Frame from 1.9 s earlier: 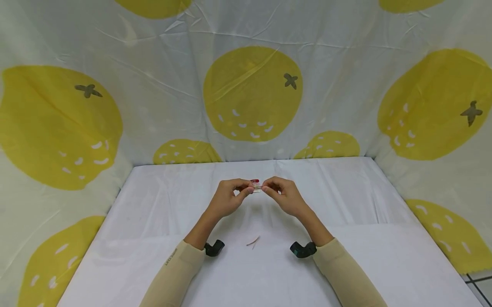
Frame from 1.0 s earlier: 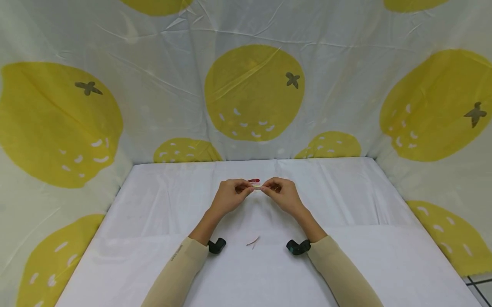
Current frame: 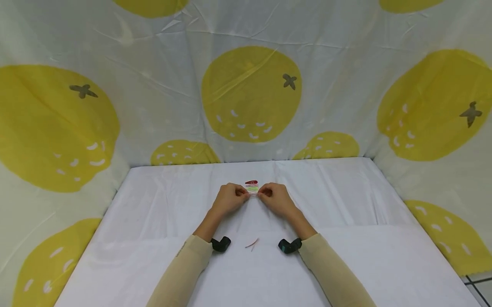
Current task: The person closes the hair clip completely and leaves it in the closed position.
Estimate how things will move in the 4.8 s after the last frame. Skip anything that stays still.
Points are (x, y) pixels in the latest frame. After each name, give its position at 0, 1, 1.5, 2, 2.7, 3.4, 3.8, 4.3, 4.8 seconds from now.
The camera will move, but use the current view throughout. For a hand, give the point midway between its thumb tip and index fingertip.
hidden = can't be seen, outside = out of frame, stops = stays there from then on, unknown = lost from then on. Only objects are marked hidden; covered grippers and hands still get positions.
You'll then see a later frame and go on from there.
left hand: (243, 196) (243, 195) (243, 196) (240, 198) (240, 206) (240, 219) (242, 227) (245, 239) (246, 246)
right hand: (254, 194) (254, 195) (254, 195) (255, 196) (259, 201) (261, 210) (260, 219) (256, 229) (253, 238)

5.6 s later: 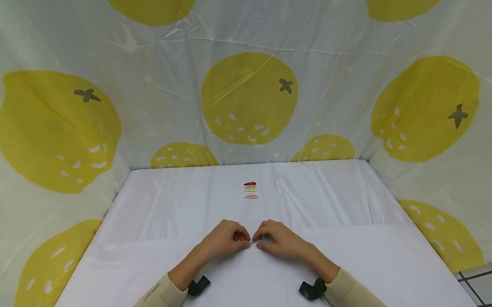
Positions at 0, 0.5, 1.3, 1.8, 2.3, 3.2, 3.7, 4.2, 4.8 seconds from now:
coral snap hair clip: (251, 241) (253, 236) (257, 211) (258, 200) (256, 195) stops
left hand: (245, 245) (247, 238) (250, 213) (251, 202) (250, 198) (247, 196) stops
right hand: (250, 245) (250, 240) (254, 215) (256, 203) (256, 196) stops

